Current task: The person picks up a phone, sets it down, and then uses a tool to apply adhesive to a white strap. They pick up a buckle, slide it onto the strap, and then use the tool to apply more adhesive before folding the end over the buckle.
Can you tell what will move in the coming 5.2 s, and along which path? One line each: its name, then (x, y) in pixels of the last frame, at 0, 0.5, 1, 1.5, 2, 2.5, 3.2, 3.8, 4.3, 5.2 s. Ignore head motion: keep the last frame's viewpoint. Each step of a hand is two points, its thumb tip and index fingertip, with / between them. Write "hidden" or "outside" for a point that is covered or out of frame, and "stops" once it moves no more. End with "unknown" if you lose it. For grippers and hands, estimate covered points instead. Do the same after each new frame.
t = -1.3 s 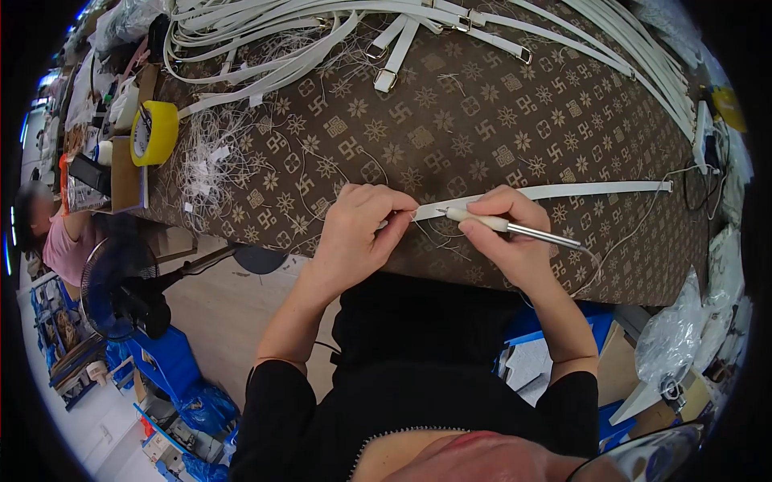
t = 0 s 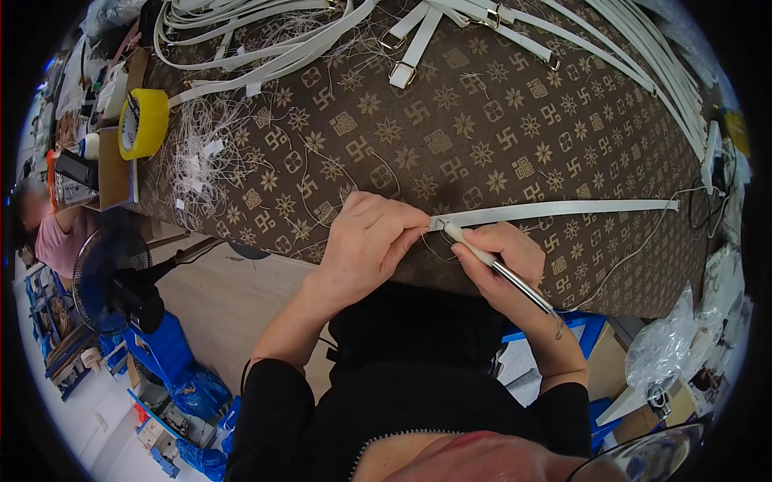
corded pen tool with cream grip: (495, 264) (494, 265) (494, 265) (493, 264) (493, 265) (493, 264) (525, 260) (550, 278) (535, 256) (490, 269)
white strap with metal buckle: (531, 210) (530, 211) (529, 210) (530, 212) (530, 212) (529, 211) (529, 218) (534, 238) (541, 246) (526, 238)

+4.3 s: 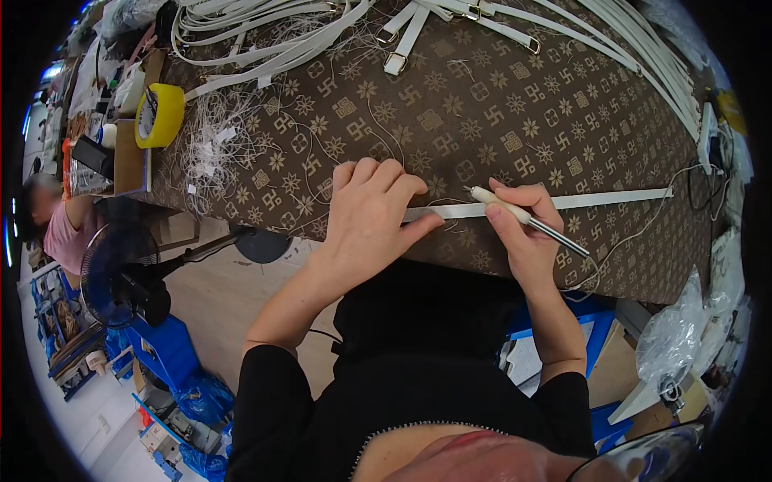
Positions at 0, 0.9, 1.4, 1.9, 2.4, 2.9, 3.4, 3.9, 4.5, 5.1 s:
corded pen tool with cream grip: (528, 219) (484, 230) (466, 231) (462, 229) (462, 230) (461, 230) (462, 231) (472, 230) (471, 272) (242, 247)
white strap with metal buckle: (531, 205) (514, 193) (506, 191) (506, 191) (505, 192) (505, 191) (506, 192) (507, 193) (474, 203) (474, 203)
left hand: (429, 217)/(418, 201) (394, 196)/(393, 193) (389, 200)/(385, 195) (389, 203)/(384, 197) (390, 205)/(385, 198) (389, 205)/(384, 198) (390, 206)/(385, 199) (319, 162)/(311, 144) (410, 264)/(421, 221) (213, 230)/(232, 202)
right hand: (487, 207)/(497, 193) (442, 224)/(451, 210) (427, 222)/(435, 209) (425, 222)/(432, 208) (425, 223)/(431, 209) (424, 223)/(430, 209) (424, 223)/(430, 209) (430, 221)/(440, 208) (427, 248)/(438, 235) (398, 353)/(380, 335)

